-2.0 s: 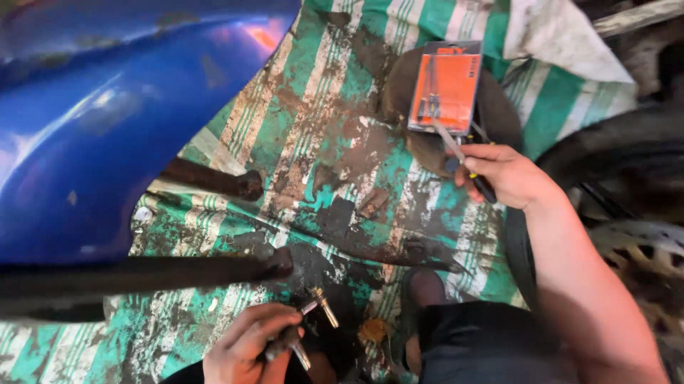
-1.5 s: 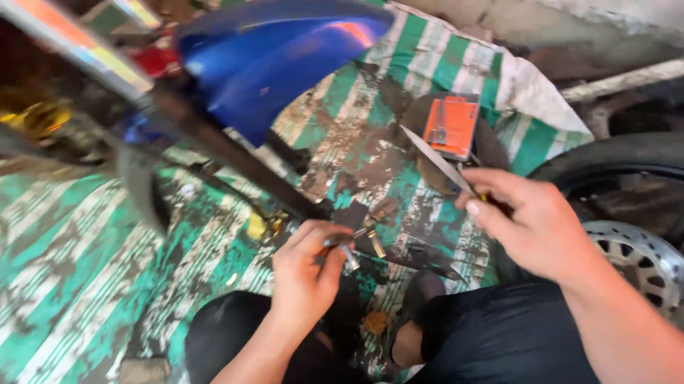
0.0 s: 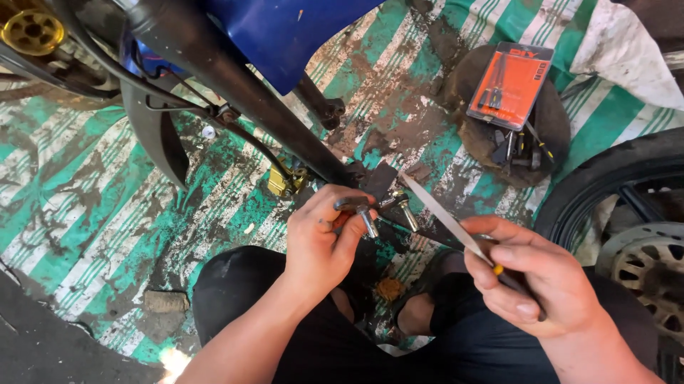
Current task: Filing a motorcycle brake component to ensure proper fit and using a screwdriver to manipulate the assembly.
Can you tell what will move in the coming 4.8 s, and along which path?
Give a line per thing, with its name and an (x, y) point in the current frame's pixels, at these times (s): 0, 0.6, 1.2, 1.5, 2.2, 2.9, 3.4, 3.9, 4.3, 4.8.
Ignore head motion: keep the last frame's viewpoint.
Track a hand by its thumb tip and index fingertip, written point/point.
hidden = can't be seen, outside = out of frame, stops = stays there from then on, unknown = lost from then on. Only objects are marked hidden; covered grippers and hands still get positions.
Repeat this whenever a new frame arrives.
flat metal file with black and yellow handle: (468, 243) (435, 247) (417, 246) (407, 230) (397, 227) (394, 225) (398, 211) (397, 225) (390, 207) (396, 223)
dark brake caliper bracket with silver pin: (356, 207) (372, 223) (384, 230) (375, 211) (365, 204) (363, 205) (374, 205) (363, 202) (368, 204) (361, 197)
left hand: (370, 218)/(370, 204) (364, 228)/(373, 208) (369, 233)/(385, 211) (372, 219)/(380, 202) (362, 211)/(370, 198) (360, 210)/(367, 195) (366, 209)/(373, 195) (360, 205)/(370, 191) stops
right hand: (502, 255)/(467, 227) (453, 291)/(442, 254) (432, 287)/(421, 252) (428, 272)/(415, 236) (419, 265)/(405, 229) (417, 263)/(404, 232) (419, 252)/(404, 219) (419, 254)/(403, 219) (414, 247)/(396, 216) (415, 249)/(401, 213)

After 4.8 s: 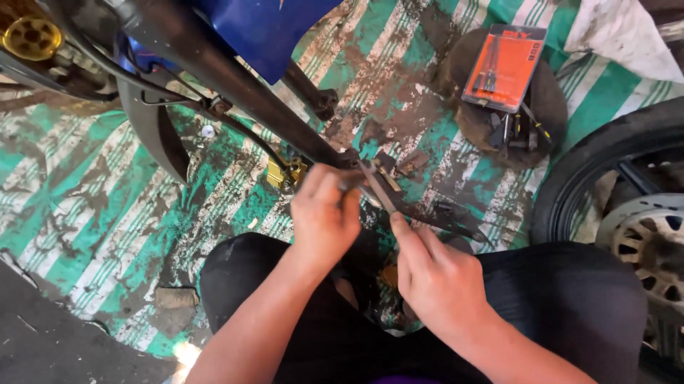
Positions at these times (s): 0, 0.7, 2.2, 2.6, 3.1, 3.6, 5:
flat metal file with black and yellow handle: (390, 208) (395, 199) (402, 195) (394, 201) (381, 191) (386, 188) (478, 178)
dark brake caliper bracket with silver pin: (354, 183) (368, 190) (365, 180) (347, 181) (356, 190) (364, 193) (337, 175)
left hand: (356, 191)/(364, 178) (362, 194)/(369, 181) (363, 189)/(369, 175) (349, 188)/(355, 175) (355, 194)/(362, 180) (355, 193)/(362, 184) (356, 178)/(348, 176)
right hand: (410, 233)/(394, 198) (422, 239)/(406, 206) (425, 230)/(410, 200) (418, 227)/(398, 199) (414, 235)/(397, 201) (411, 223)/(393, 193) (485, 195)/(471, 191)

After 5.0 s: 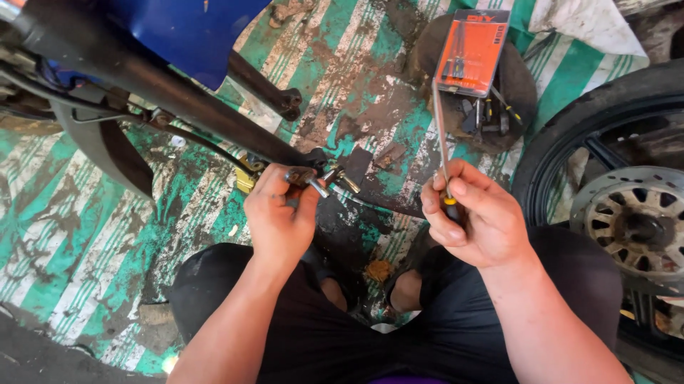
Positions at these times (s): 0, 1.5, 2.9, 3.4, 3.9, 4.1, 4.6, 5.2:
flat metal file with black and yellow handle: (446, 171) (356, 182) (371, 199) (359, 175) (379, 199) (372, 187) (380, 195) (374, 199)
dark brake caliper bracket with silver pin: (303, 177) (344, 194) (325, 184) (337, 194) (332, 194) (337, 193) (337, 195) (333, 189)
left hand: (323, 178)/(315, 177) (332, 196)/(337, 181) (334, 187)/(336, 181) (335, 197)/(339, 182) stops
right hand: (454, 187)/(440, 184) (382, 222)/(362, 186) (399, 225)/(374, 194) (392, 219)/(370, 183) (399, 231)/(383, 198) (399, 232)/(385, 200) (402, 225)/(382, 194) (401, 229)/(379, 196)

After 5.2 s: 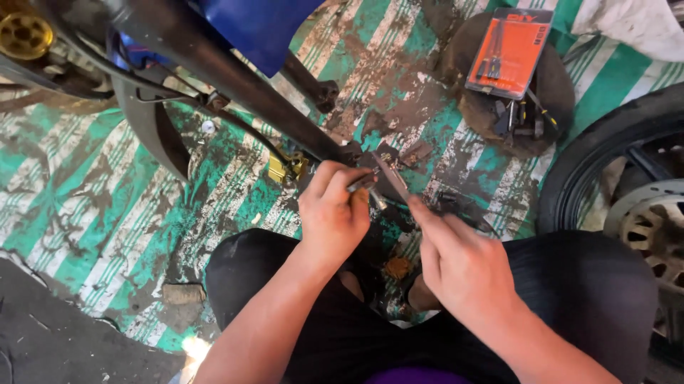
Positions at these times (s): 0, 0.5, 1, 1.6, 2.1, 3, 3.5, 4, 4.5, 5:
flat metal file with black and yellow handle: (405, 195) (384, 172) (398, 200) (395, 196) (385, 183) (395, 194) (396, 173) (401, 202) (391, 177) (404, 195)
dark brake caliper bracket with silver pin: (364, 183) (365, 189) (363, 191) (360, 185) (354, 176) (354, 171) (364, 171) (371, 186) (371, 184) (368, 170)
left hand: (364, 191)/(372, 173) (359, 195)/(368, 178) (359, 190)/(366, 174) (359, 187)/(365, 170) (365, 175)/(366, 178) (374, 177)/(366, 176) (374, 186)/(371, 175) (367, 192)/(376, 178) (370, 190)/(377, 177) (369, 179)/(373, 171)
right hand: (431, 226)/(412, 192) (418, 221)/(396, 180) (423, 228)/(402, 191) (420, 223)/(400, 185) (416, 217)/(390, 189) (422, 224)/(402, 193) (420, 218)/(409, 179) (425, 232)/(411, 195) (423, 224)/(405, 187) (424, 222)/(406, 187)

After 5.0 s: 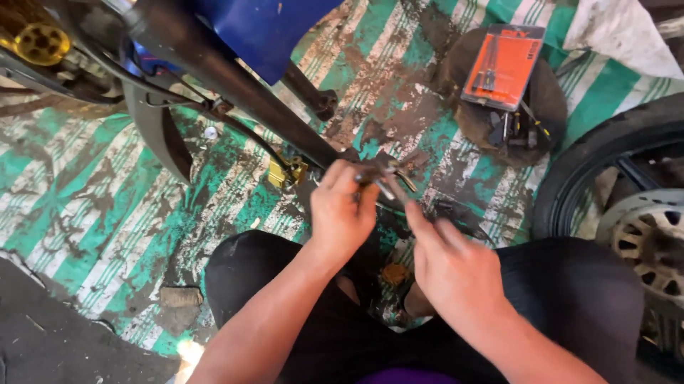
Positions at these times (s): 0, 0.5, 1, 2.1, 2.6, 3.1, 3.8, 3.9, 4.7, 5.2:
flat metal file with black and yellow handle: (405, 201) (444, 203) (508, 193) (434, 237) (413, 212) (392, 191) (403, 209) (403, 185) (415, 211) (399, 183)
dark brake caliper bracket with silver pin: (371, 175) (356, 168) (360, 168) (372, 186) (389, 212) (380, 200) (372, 193) (391, 200) (372, 190) (383, 189)
left hand: (372, 184)/(375, 176) (374, 183)/(369, 178) (378, 184)/(371, 187) (375, 194)/(374, 182) (377, 211)/(386, 193) (372, 202)/(379, 187) (371, 196)/(378, 183) (377, 200)/(383, 186) (368, 194)/(376, 180) (375, 194)/(382, 184)
right hand: (424, 227)/(407, 192) (477, 242)/(462, 206) (532, 242)/(522, 206) (462, 280)/(441, 239) (439, 255)/(418, 215) (421, 241)/(404, 201) (426, 243)/(410, 202) (424, 236)/(409, 195) (443, 247)/(422, 209) (425, 232)/(409, 194)

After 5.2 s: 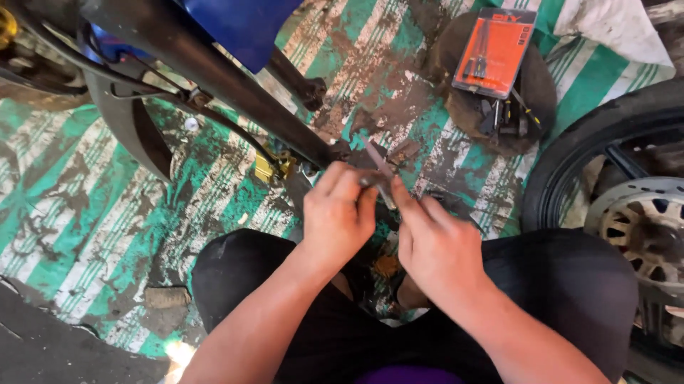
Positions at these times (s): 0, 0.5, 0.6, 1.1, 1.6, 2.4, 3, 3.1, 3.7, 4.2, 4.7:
flat metal file with black and yellow handle: (389, 175) (390, 174) (386, 179) (414, 205) (491, 187) (458, 212) (423, 199) (422, 194) (428, 176) (423, 189) (432, 180)
dark brake caliper bracket with silver pin: (373, 181) (378, 187) (371, 185) (338, 169) (353, 181) (374, 210) (383, 193) (383, 190) (395, 184) (411, 188) (411, 190)
left hand: (365, 187)/(372, 176) (366, 189)/(373, 175) (365, 188)/(372, 175) (347, 175)/(348, 166) (351, 196)/(362, 177) (363, 211)/(387, 204) (375, 192)/(396, 187) (373, 188)/(395, 182) (380, 185)/(402, 173) (393, 189)/(414, 175) (396, 189)/(416, 174)
right hand: (416, 224)/(400, 185) (415, 222)/(398, 184) (415, 227)/(399, 187) (442, 238)/(427, 204) (504, 212)/(496, 187) (474, 202)/(467, 202) (437, 195)/(440, 189) (433, 191)/(439, 184) (440, 173)/(450, 160) (442, 183)/(443, 164) (433, 190)/(447, 163)

